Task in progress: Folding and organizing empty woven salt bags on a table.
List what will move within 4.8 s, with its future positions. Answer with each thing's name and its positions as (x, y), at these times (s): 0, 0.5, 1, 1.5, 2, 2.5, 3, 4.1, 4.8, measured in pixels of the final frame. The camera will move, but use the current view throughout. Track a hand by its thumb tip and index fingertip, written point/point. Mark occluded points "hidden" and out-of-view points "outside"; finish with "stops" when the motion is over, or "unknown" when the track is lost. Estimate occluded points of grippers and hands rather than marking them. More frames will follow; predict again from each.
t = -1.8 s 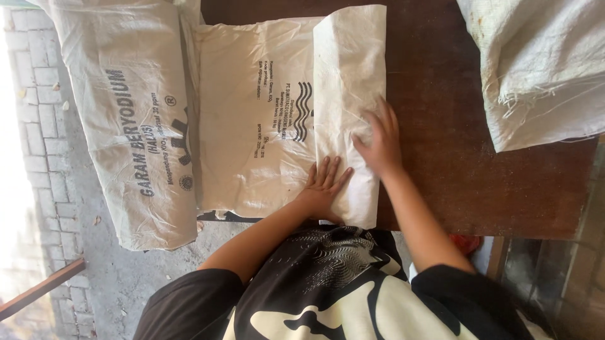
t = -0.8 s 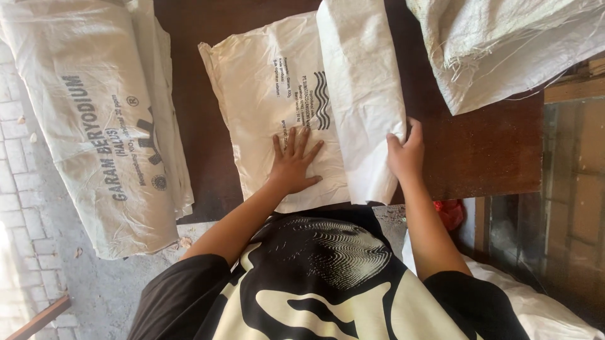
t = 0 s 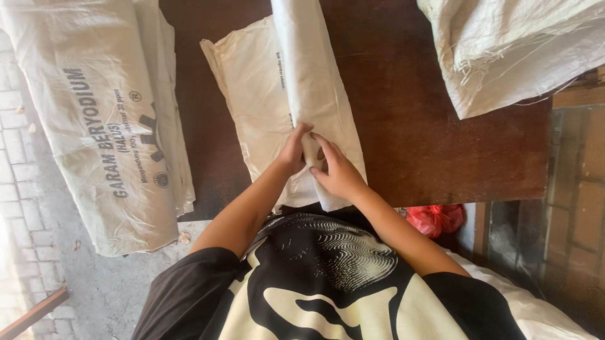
white woven salt bag: (298, 106) (297, 100) (303, 101) (301, 100) (293, 99) (303, 99) (301, 95) (293, 100) (290, 89)
left hand: (312, 124)/(325, 137) (318, 145)/(312, 112) (329, 170)/(318, 119) (330, 176)/(319, 123) (327, 177)/(319, 122) (327, 179)/(320, 121) (325, 178)/(319, 119) (271, 109)/(281, 107) (331, 184)/(327, 143)
right hand: (310, 170)/(317, 132) (311, 165)/(312, 130) (318, 140)/(317, 105) (298, 107)/(295, 62) (290, 98)/(290, 58) (316, 150)/(325, 115) (328, 147)/(343, 117) (274, 148)/(280, 107) (308, 121)/(295, 111)

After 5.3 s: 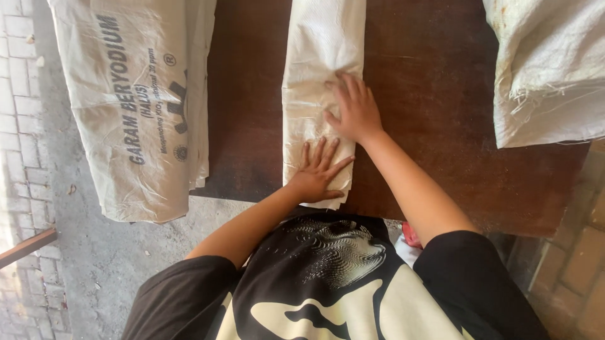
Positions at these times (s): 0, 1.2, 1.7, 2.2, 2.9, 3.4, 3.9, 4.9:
white woven salt bag: (320, 93) (329, 95) (327, 59) (231, 62) (121, 86) (136, 79) (143, 83) (136, 75)
left hand: (344, 197)/(352, 158) (339, 207)/(344, 149) (300, 138)/(272, 90) (208, 118)/(201, 81) (117, 97)/(61, 46) (169, 114)/(119, 72) (178, 123)/(131, 76) (156, 106)/(105, 60)
right hand: (324, 113)/(330, 84) (342, 119)/(342, 112) (335, 142)/(324, 123) (266, 124)/(270, 91) (151, 133)/(136, 70) (179, 133)/(147, 66) (189, 137)/(148, 63) (309, 195)/(308, 189)

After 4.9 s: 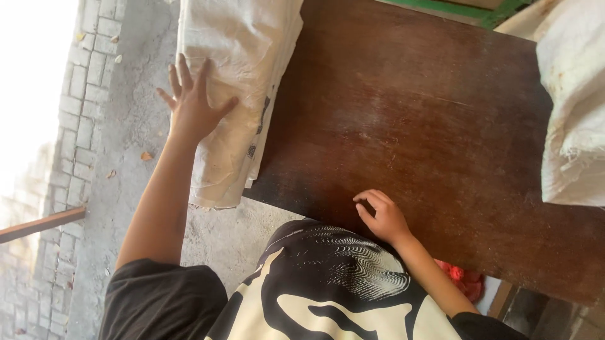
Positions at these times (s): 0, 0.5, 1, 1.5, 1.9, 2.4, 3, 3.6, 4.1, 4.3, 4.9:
white woven salt bag: (232, 76) (278, 75) stops
white woven salt bag: hidden hidden hidden hidden hidden hidden (579, 132) (586, 182) (498, 214) (491, 219) (455, 191)
large frayed white woven sack: (575, 109) (575, 109) (575, 109) (575, 109) (594, 120) outside outside outside outside outside outside
left hand: (240, 104)/(209, 60) (316, 146)/(314, 122) (425, 229)/(436, 214) (459, 226)/(465, 212) (504, 198)/(511, 186) (565, 150)/(567, 114) (575, 146)/(580, 129) (559, 176)/(577, 135) (496, 226)/(497, 182) (469, 237)/(496, 207) (411, 177)/(417, 148)
right hand: (357, 205)/(356, 199) (383, 204)/(380, 196) (439, 205)/(438, 197) (529, 179)/(559, 171) (509, 170)/(509, 162) (513, 175)/(512, 181) (585, 127)/outside outside (477, 240)/(468, 216) (464, 235)/(440, 223) (459, 237)/(444, 230)

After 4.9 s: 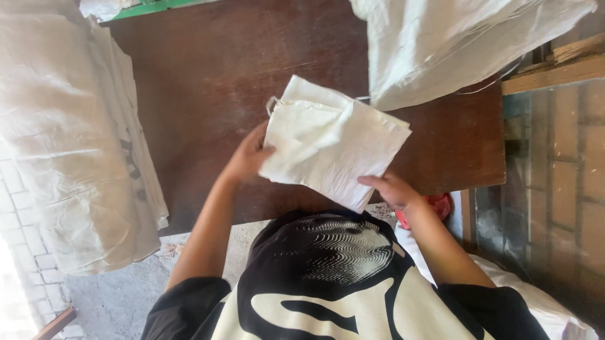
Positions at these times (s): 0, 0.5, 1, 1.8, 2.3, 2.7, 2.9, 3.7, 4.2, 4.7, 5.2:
white woven salt bag: (333, 142) (288, 88) (280, 110) (291, 121) (279, 124) (273, 120) (302, 92) (296, 105) (296, 106) (268, 100) (263, 104)
left hand: (279, 149)/(273, 120) (274, 143)/(266, 108) (299, 179)/(289, 134) (231, 156)/(221, 144) (262, 159)/(257, 139) (287, 129)/(296, 132) (281, 137)/(288, 121) (218, 152)/(196, 123) (287, 158)/(271, 129) (335, 167)/(316, 106) (325, 178)/(325, 143)
right hand: (359, 181)/(353, 179) (296, 162)/(298, 142) (296, 167)/(305, 128) (361, 144)/(369, 115) (345, 140)/(349, 131) (303, 185)/(303, 181) (307, 173)/(310, 160) (344, 159)/(353, 125) (350, 159)/(362, 157) (292, 191)/(291, 175) (308, 192)/(305, 181)

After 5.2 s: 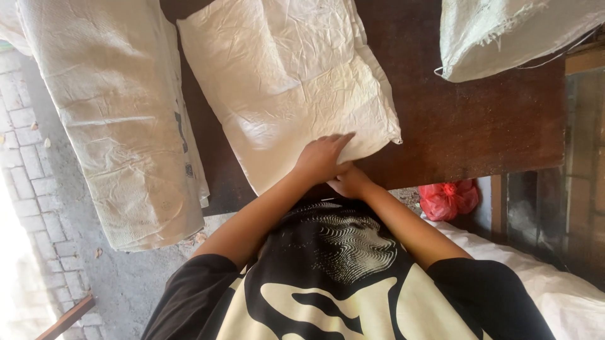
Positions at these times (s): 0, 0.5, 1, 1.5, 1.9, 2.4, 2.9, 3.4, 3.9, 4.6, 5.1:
white woven salt bag: (288, 90) (296, 94) (277, 97) (321, 112) (336, 113) (336, 110) (343, 106) (343, 106) (336, 96) (311, 94) (311, 94)
left hand: (350, 169)/(351, 134) (297, 147)/(304, 140) (253, 117)/(242, 121) (199, 150)/(208, 153) (229, 193)/(235, 197) (267, 128)/(253, 98) (278, 138)/(254, 112) (285, 149)/(254, 115) (276, 134)/(246, 103) (256, 135)/(224, 105) (396, 113)/(407, 96)
right hand: (326, 183)/(323, 173) (433, 105)/(397, 99) (353, 112)/(362, 106) (451, 123)/(459, 118) (477, 138)/(490, 132) (383, 134)/(406, 101) (414, 127)/(440, 95) (416, 122)/(441, 88) (410, 108)/(437, 81) (389, 115)/(408, 86) (444, 93)/(445, 86)

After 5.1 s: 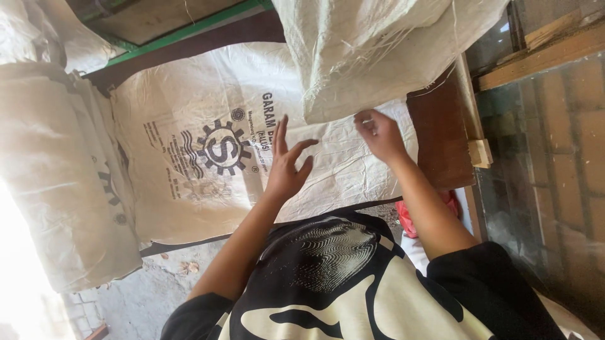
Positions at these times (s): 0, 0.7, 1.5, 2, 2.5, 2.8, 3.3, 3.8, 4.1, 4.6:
white woven salt bag: hidden hidden (401, 17) (380, 91) (399, 126) (426, 146) (365, 153) (245, 151) (243, 144) (256, 136)
large frayed white woven sack: (383, 52) (388, 10) (383, 5) (389, 9) (371, 63) stops
left hand: (307, 157)/(311, 141) (326, 72)/(311, 42) (321, 76)/(309, 56) (316, 104)/(301, 90) (335, 154)/(331, 129) (322, 153)/(319, 131) (321, 165)/(300, 140) (206, 171)/(244, 159) (254, 176)/(266, 161) (231, 170)/(231, 159)
right hand: (355, 125)/(356, 118) (412, 22)/(433, 5) (425, 13)/outside (415, 95)/(407, 86) (410, 155)/(414, 139) (424, 183)/(439, 171) (346, 206)/(355, 189) (289, 184)/(279, 177) (252, 203)/(252, 159) (291, 154)/(292, 128)

